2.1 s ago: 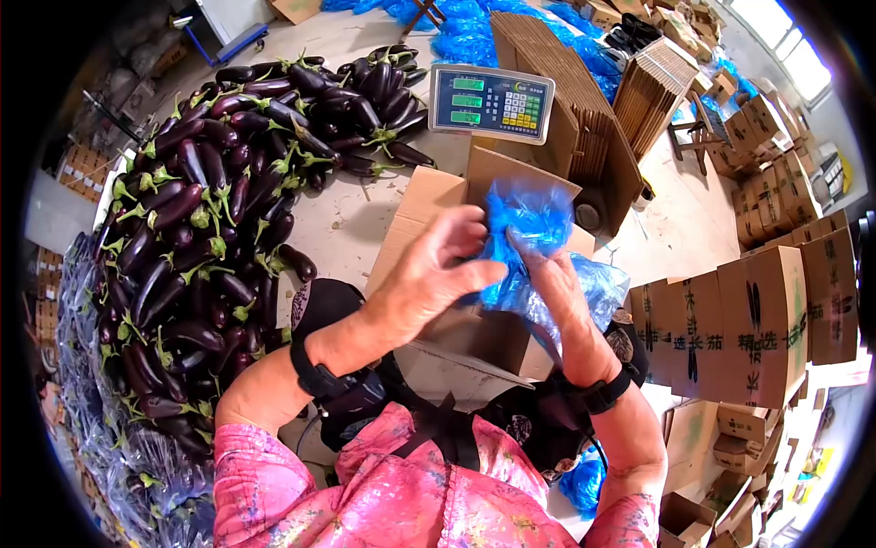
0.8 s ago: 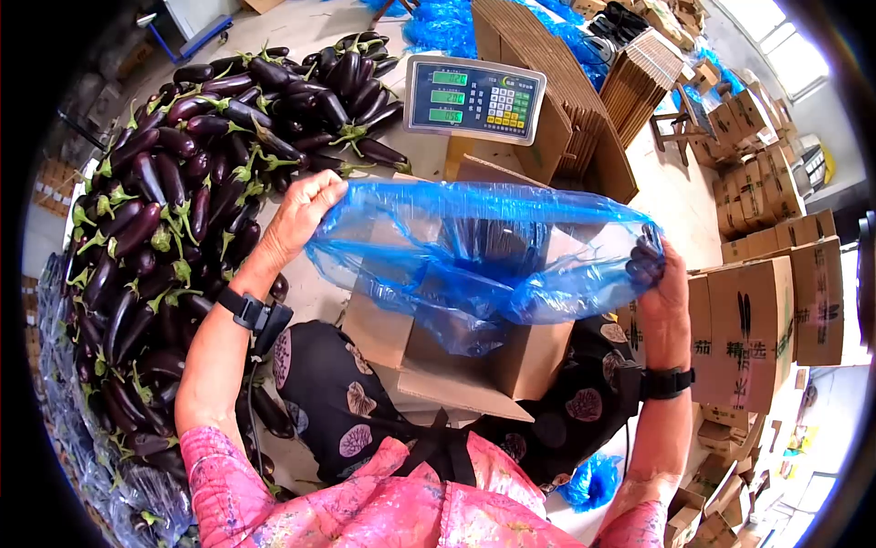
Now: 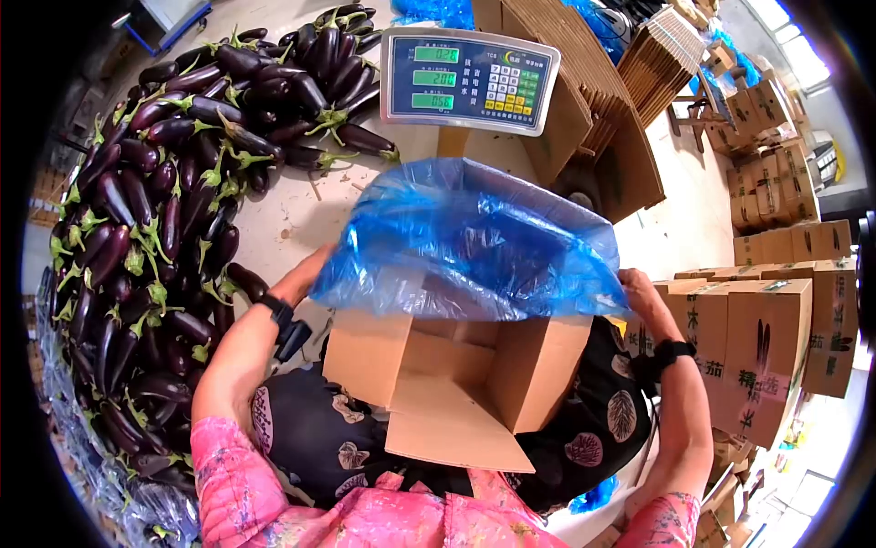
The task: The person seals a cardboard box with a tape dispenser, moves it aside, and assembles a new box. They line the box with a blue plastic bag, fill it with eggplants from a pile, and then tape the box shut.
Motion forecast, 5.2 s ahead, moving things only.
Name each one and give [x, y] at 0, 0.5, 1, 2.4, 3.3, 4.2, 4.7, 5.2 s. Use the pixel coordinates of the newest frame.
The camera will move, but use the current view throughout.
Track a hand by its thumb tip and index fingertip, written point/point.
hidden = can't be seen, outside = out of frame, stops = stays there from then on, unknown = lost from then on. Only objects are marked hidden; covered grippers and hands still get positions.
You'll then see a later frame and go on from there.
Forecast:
blue plastic bag: [472, 247] [476, 284] [434, 474] [399, 401] [397, 315] [364, 329] stops
curved purple eggplant: hidden hidden hidden hidden [147, 406] [151, 418] [159, 438] [258, 356]
left hand: [352, 253]/[360, 263] [407, 307]/[431, 254] [347, 395]/[349, 394] [347, 392]/[353, 380] [402, 337]/[407, 315] [168, 414]/[168, 416] [182, 453]/[175, 446] [279, 388]/[255, 381]
right hand: [610, 283]/[611, 285] [521, 332]/[527, 304] [500, 445]/[521, 434] [520, 353]/[537, 330] [459, 350]/[457, 341] [487, 313]/[469, 308] [446, 357]/[442, 346] [447, 362]/[457, 353]

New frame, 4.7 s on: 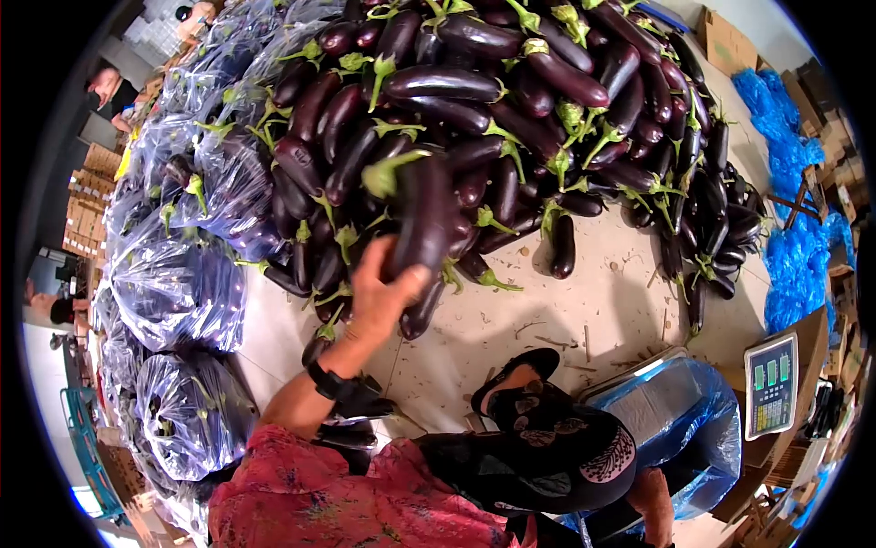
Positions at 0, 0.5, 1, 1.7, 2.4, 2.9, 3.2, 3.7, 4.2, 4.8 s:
curved purple eggplant: [424, 219] [531, 300] stops
purple eggplant: hidden [365, 272] [365, 272] [400, 296] [443, 353] [443, 353] [443, 353] [443, 353] [449, 339] [479, 341]
small purple eggplant: [319, 349] [319, 349] [319, 349] [319, 349] [359, 347] [321, 349] [312, 351] [294, 354] stops
dark purple eggplant: hidden hidden hidden hidden hidden [339, 390] [339, 351] [617, 387] [661, 479] [623, 467]
left hand: [425, 268]/[409, 240] [515, 339]/[507, 308] [450, 323]/[444, 305] [398, 297]/[398, 288] [358, 372]/[364, 331] [313, 357]/[297, 337] [343, 364]/[331, 341] [587, 443]/[619, 365] [456, 354]/[446, 321] [493, 362]/[487, 335]
right hand: [627, 476]/[627, 467] [618, 477]/[623, 477] [619, 479]/[628, 454] [621, 480]/[623, 470] [622, 481]/[621, 478] [623, 490]/[632, 470] [622, 497]/[629, 481] [703, 483]/[687, 457] [680, 465]/[676, 459] [642, 434]/[640, 431]

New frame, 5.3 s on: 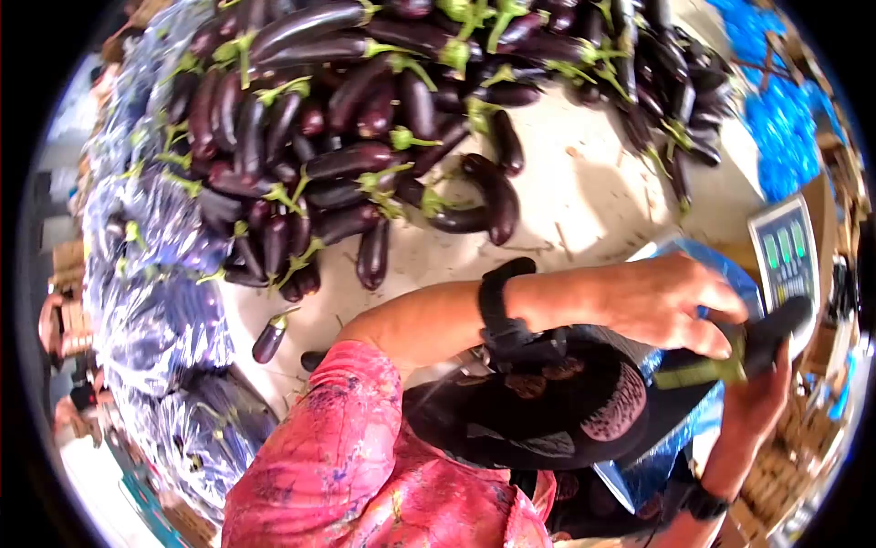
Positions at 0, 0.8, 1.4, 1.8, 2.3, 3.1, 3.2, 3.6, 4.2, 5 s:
long-stemmed purple eggplant: [349, 162] [351, 159] [417, 177] [654, 254] [745, 364] [697, 357] [702, 354] hidden hidden hidden
plump purple eggplant: [372, 252] [372, 252] [372, 252] [372, 252] [372, 252] [372, 252] [374, 244] [415, 266] [553, 269] [644, 414]
left hand: [704, 350]/[733, 296] [360, 198]/[350, 164] [376, 175]/[379, 137] [621, 300]/[637, 201] [583, 259]/[600, 233] [358, 276]/[345, 269] [380, 266]/[360, 254] [393, 255]/[422, 267] [501, 246]/[561, 262] [421, 263]/[424, 256]
right hand: [787, 354]/[769, 321] [650, 372]/[645, 353] [674, 359]/[671, 369] [722, 341]/[691, 307] [774, 358]/[757, 333] [669, 348]/[704, 325] [670, 350]/[705, 325] [682, 362]/[687, 348] [681, 334]/[666, 273] [662, 383]/[682, 379]

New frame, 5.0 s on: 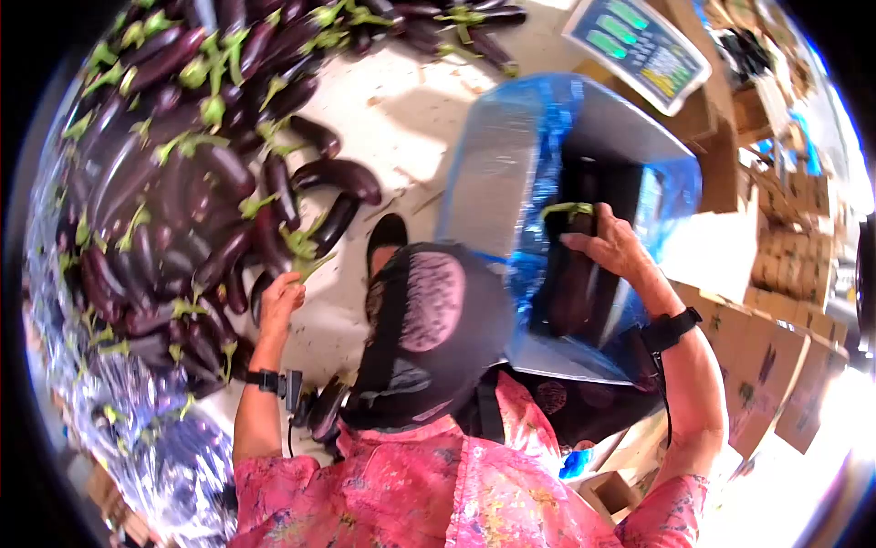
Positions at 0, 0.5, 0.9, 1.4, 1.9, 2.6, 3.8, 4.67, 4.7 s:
dark purple eggplant: [261, 295] [262, 291] [266, 309] [634, 259] [564, 249] hidden [541, 259] hidden hidden
reddish purple eggplant: [271, 240] [271, 240] [271, 240] [271, 240] [271, 240] [275, 250] [313, 299] stops
long purple eggplant: [223, 258] [223, 258] [223, 258] [223, 258] [223, 258] [223, 258] [223, 258] [613, 209] [623, 220]
left hand: [296, 283]/[298, 275] [281, 315]/[251, 297] [277, 322]/[266, 311] [526, 191]/[645, 135] [324, 323]/[322, 314] [289, 268]/[278, 263] [297, 269]/[280, 252] [656, 189]/[636, 98] [659, 198]/[639, 114]
right hand: [569, 240]/[596, 222] [568, 244]/[590, 209] [582, 224]/[585, 205] [657, 243]/[590, 182] [527, 245]/[529, 231] [538, 246]/[527, 245] [557, 240]/[571, 234] [563, 235]/[574, 220] [564, 233]/[574, 219]

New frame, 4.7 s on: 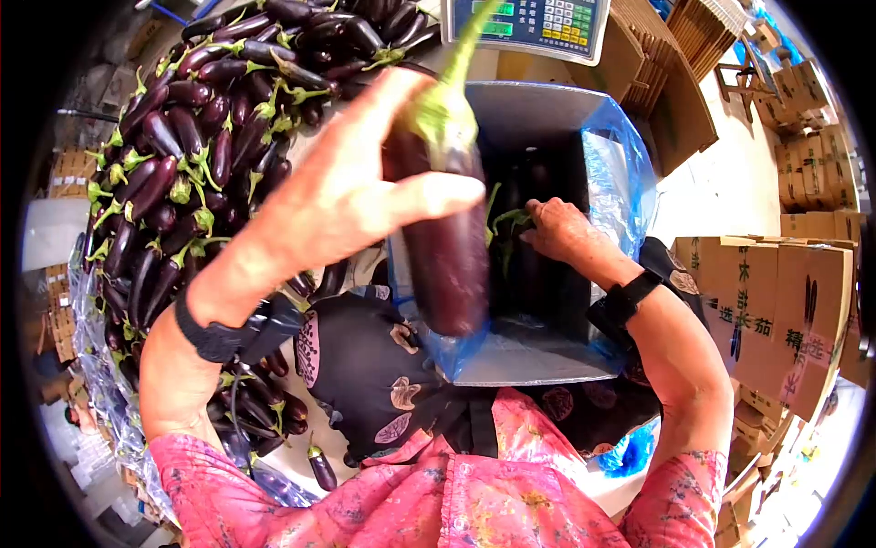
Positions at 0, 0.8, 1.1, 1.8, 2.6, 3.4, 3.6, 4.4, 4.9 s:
long purple eggplant: [445, 226] [509, 269] [501, 267] hidden hidden hidden hidden hidden hidden
glossy dark eggplant: [177, 366] [177, 366] [177, 366] [177, 366] [170, 362] [229, 387] [232, 391] [294, 465] [306, 470]
left hand: [464, 186]/[437, 105] [524, 236]/[492, 220] [512, 136]/[498, 116] [296, 346]/[297, 344] [192, 363]/[171, 371] [219, 368]/[235, 351] [224, 366]/[243, 353] [317, 457]/[311, 445] [247, 401]/[250, 400]
right hand: [523, 234]/[533, 216] [539, 256]/[549, 245] [519, 269]/[532, 255] [507, 248]/[525, 229] [502, 260]/[510, 240] [489, 259]/[495, 245] [486, 262]/[491, 249] [504, 263]/[512, 241] [497, 257]/[501, 252]

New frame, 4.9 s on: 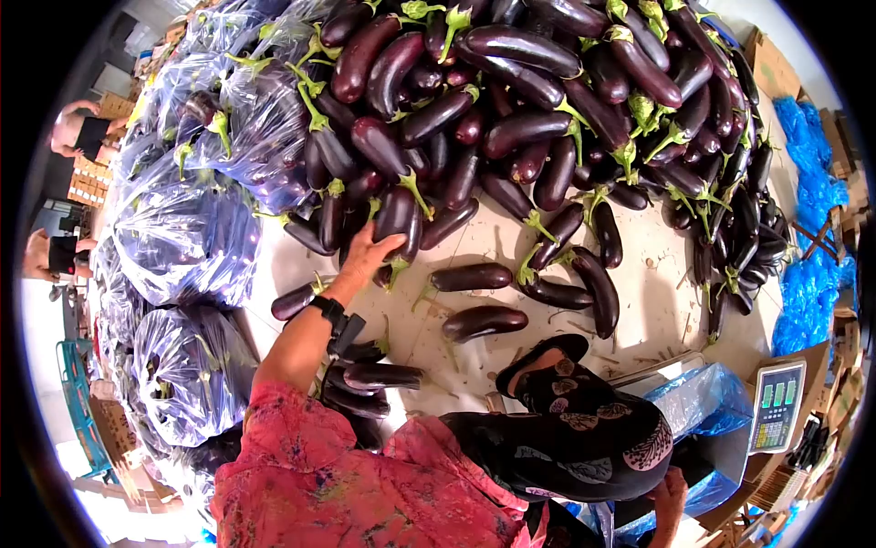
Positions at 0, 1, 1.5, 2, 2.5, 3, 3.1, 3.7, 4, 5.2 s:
purple eggplant: [394, 219] [674, 447] hidden hidden hidden [674, 428] [674, 428] [674, 428] [674, 428] hidden
dark long-stemmed eggplant: [335, 153] [335, 152] [334, 152] [351, 183] [737, 448] [689, 447] [687, 445] [681, 448] [686, 472] [692, 471]
plump long-stemmed eggplant: [381, 147] [381, 147] [381, 147] [381, 147] [379, 149] [378, 151] [373, 153] [419, 160] [661, 229] [689, 449]
left hand: [400, 234]/[392, 228] [524, 299]/[527, 294] [337, 173]/[317, 167] [360, 175]/[347, 170] [687, 475]/[754, 443] [402, 152]/[367, 145] [392, 148]/[353, 148] [437, 157]/[423, 140] [713, 253]/[706, 219] [682, 469]/[717, 430]
right hand: [659, 474]/[658, 471] [692, 444]/[695, 433] [676, 419]/[687, 408] [698, 451]/[694, 443] [750, 462]/[737, 432] [697, 445]/[700, 446] [691, 440]/[695, 447] [685, 440]/[690, 452] [684, 460]/[707, 466] [684, 465]/[698, 457]

